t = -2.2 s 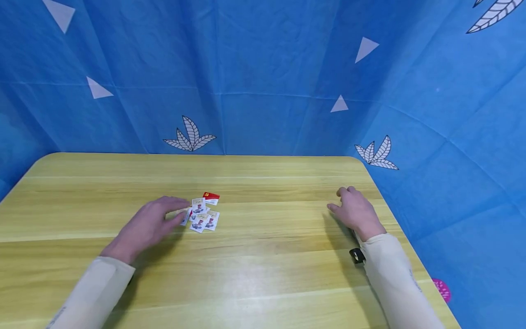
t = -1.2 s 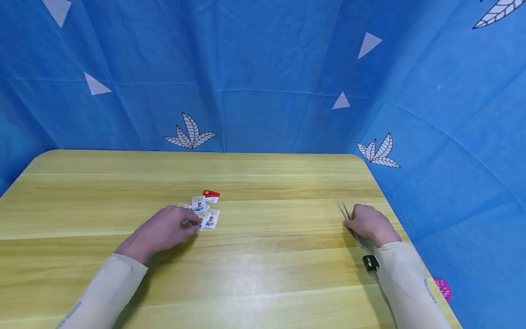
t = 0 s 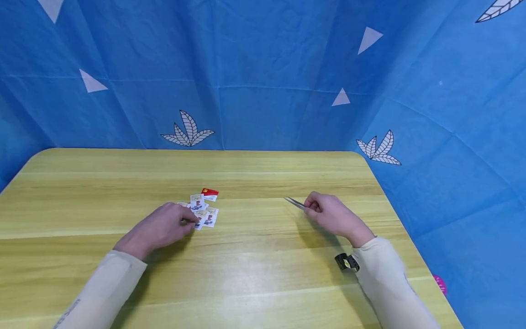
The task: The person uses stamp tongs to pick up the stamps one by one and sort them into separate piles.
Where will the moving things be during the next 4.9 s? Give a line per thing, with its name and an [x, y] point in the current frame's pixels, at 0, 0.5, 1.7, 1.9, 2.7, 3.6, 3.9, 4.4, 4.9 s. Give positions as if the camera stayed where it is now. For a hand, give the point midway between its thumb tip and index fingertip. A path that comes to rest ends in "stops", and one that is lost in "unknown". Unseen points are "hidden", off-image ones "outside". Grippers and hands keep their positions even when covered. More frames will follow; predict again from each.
metal stamp tongs: [302, 207] [272, 207] [241, 213] [237, 215] [227, 214] [225, 215] [224, 215] [226, 215] [233, 216]
right hand: [306, 209] [276, 211] [248, 214] [244, 216] [235, 217] [232, 217] [232, 217] [234, 217] [241, 218]

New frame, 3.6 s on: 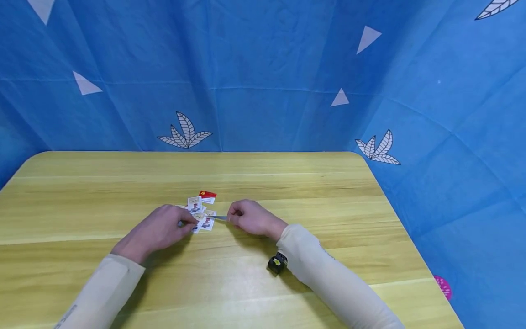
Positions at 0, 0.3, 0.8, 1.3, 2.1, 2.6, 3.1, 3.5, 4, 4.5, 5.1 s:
metal stamp tongs: [223, 218] [222, 219] [224, 219] [231, 219] [254, 211] [271, 208] [290, 198] [305, 196] [319, 196] [333, 192] [345, 191]
white illustrated stamp: [198, 222] [198, 222] [199, 222] [204, 223] [225, 214] [243, 209] [261, 197] [276, 194] [291, 194] [305, 191] [317, 191]
left hand: [199, 226] [199, 226] [199, 227] [196, 221] [197, 216] [204, 218] stops
right hand: [231, 220] [231, 220] [232, 220] [240, 221] [262, 213] [278, 210] [296, 201] [310, 198] [323, 197] [337, 194] [348, 193]

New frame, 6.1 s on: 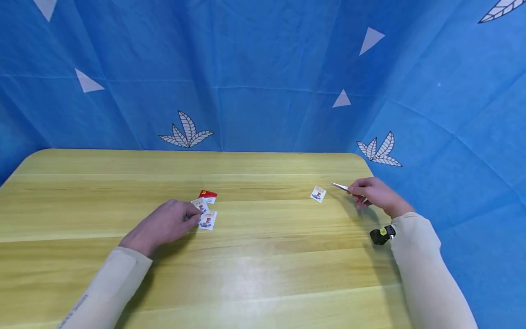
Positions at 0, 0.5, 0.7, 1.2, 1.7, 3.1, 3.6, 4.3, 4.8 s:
metal stamp tongs: [346, 188] [324, 185] [313, 188] [281, 195] [263, 198] [227, 204] stops
right hand: [349, 190] [328, 187] [316, 191] [286, 197] [269, 200] [235, 206] stops

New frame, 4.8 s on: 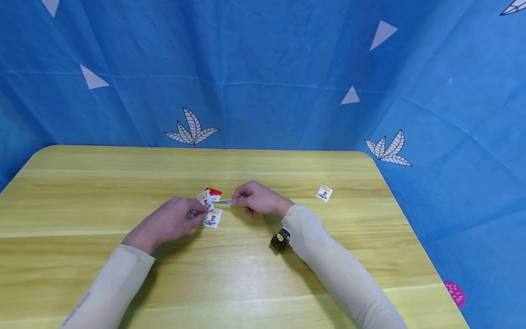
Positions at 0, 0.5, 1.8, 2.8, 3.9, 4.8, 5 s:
metal stamp tongs: [229, 202] [236, 199] [279, 191] [315, 193] [358, 202] [364, 207] [369, 204]
white illustrated stamp: [205, 201] [211, 198] [253, 185] [288, 183] [333, 189] [338, 197] [338, 197]
left hand: [210, 215] [213, 224] stops
right hand: [236, 205] [243, 201] [285, 194] [319, 195] [361, 206] [368, 210] [373, 208]

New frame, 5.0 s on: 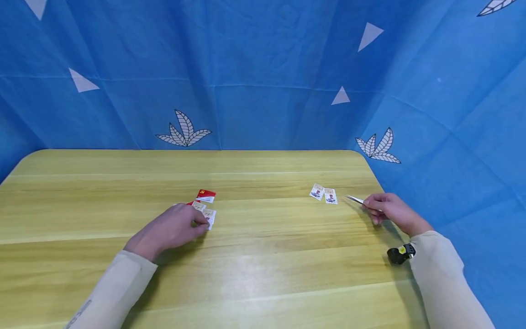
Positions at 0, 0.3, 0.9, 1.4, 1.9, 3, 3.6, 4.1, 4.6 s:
metal stamp tongs: [361, 201] [357, 197] [332, 196] [306, 200] [286, 202] [258, 205] [247, 210] [238, 210] [234, 211]
right hand: [364, 205] [360, 201] [336, 200] [311, 202] [292, 205] [265, 207] [254, 211] [245, 212] [242, 213]

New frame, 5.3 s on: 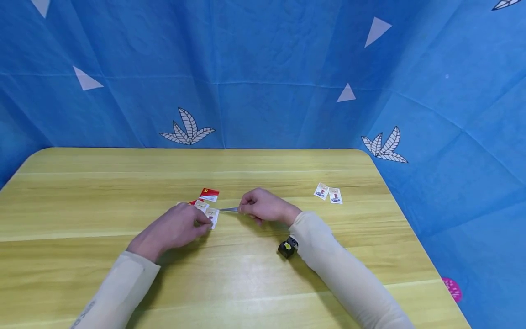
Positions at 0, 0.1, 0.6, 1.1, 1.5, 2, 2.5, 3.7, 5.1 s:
metal stamp tongs: [235, 210] [234, 211] [234, 210] [234, 208] [234, 208] [233, 210] [233, 210] [264, 201] [327, 197]
white illustrated stamp: [211, 218] [211, 218] [211, 218] [211, 218] [211, 218] [212, 217] [211, 217] [237, 206] [297, 196]
left hand: [214, 227] [214, 227] [214, 227] [214, 227] [215, 226] [215, 226] [216, 226] [201, 216] [202, 215]
right hand: [242, 212] [242, 212] [242, 211] [242, 210] [242, 210] [241, 211] [242, 211] [273, 202] [333, 200]

